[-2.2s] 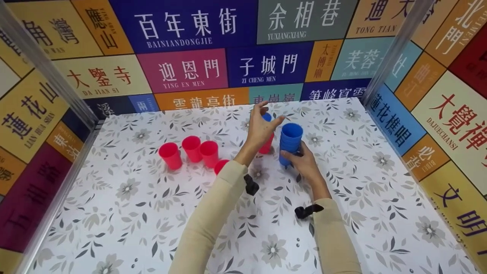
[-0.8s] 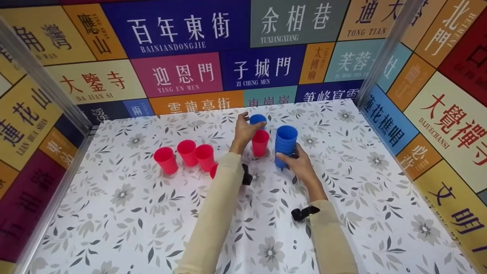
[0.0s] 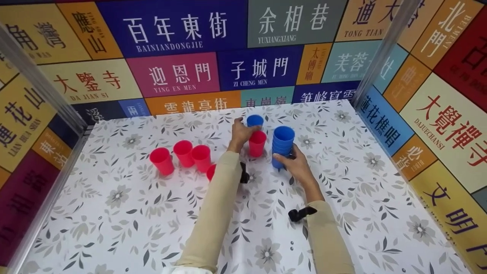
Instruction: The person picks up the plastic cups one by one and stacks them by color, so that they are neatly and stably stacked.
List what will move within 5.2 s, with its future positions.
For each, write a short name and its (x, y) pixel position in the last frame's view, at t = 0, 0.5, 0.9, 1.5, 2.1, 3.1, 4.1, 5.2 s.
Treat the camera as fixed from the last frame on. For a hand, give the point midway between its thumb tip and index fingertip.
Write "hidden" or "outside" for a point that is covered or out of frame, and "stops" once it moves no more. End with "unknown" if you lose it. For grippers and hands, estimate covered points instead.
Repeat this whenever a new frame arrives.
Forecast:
blue plastic cup: (255, 124) (255, 124) (256, 123) (255, 124) (258, 119) (269, 110) (284, 132) (285, 132)
left hand: (256, 120) (257, 118) (259, 118) (260, 118) (262, 110) (274, 101) (290, 123) (252, 131)

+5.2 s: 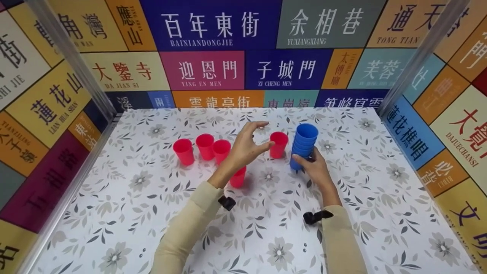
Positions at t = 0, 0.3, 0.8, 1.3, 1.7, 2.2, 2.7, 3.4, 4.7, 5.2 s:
left hand: (275, 130) (258, 129) (231, 134) (194, 131) (179, 135) (184, 144) (184, 144) (190, 144) (190, 146) (192, 148)
right hand: (305, 145) (304, 146) (305, 146) (305, 146) (305, 146) (304, 146) (305, 146) (305, 146) (325, 128) (300, 134)

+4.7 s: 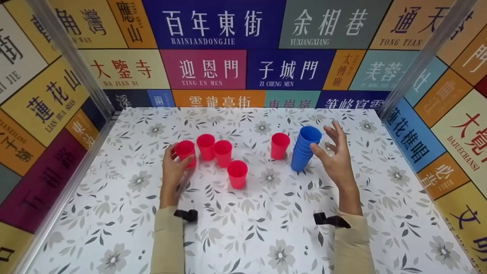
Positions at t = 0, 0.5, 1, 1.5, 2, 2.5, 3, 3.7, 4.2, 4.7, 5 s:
red plastic cup: (237, 174) (237, 174) (237, 174) (237, 174) (237, 174) (237, 174) (233, 170) (216, 153) (203, 143) (187, 139) (185, 139)
right hand: (328, 130) (303, 136) (279, 143) (257, 153) (246, 160) (242, 166) (236, 162) (220, 145) (204, 134) (190, 130) (188, 130)

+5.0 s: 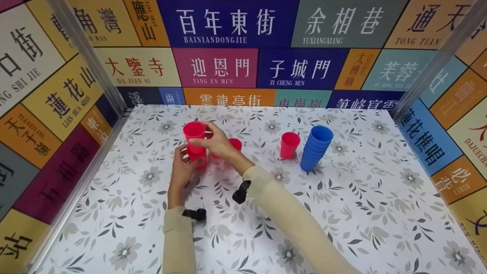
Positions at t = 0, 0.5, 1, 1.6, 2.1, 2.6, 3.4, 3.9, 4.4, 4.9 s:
red plastic cup: (196, 137) (197, 152) stops
red plastic cup: (235, 147) (235, 147) (235, 147) (235, 147) (235, 147) (233, 153) (233, 148) (229, 137) (215, 130) (203, 131)
right hand: (199, 127) (201, 130) (212, 128) (235, 130) (237, 139) (237, 143) (235, 138) (231, 127) (217, 120) (205, 122)

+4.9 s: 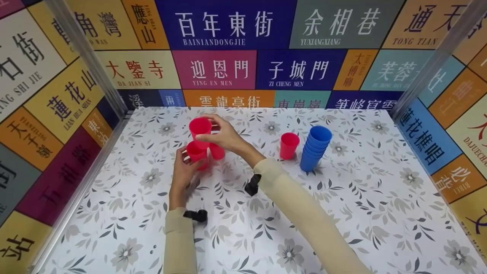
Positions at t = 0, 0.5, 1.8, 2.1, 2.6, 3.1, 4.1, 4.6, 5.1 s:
red plastic cup: (202, 132) (195, 139) (194, 150) stops
red plastic cup: (218, 152) (218, 152) (218, 152) (215, 146) (216, 145) (221, 143) (213, 130) (200, 129) (197, 133)
right hand: (204, 123) (198, 129) (220, 133) (221, 137) (220, 138) (226, 135) (216, 120) (204, 120) (202, 124)

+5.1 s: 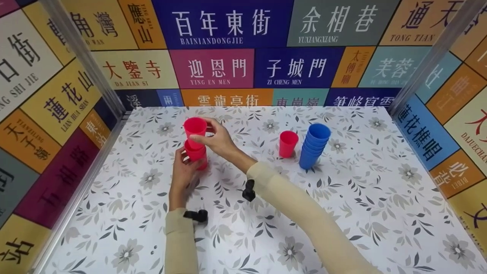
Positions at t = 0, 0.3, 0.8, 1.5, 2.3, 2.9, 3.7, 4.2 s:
red plastic cup: (196, 132) (194, 143) stops
right hand: (201, 124) (200, 127) (216, 118) (255, 121) (285, 138) (289, 147) (291, 141) (292, 133)

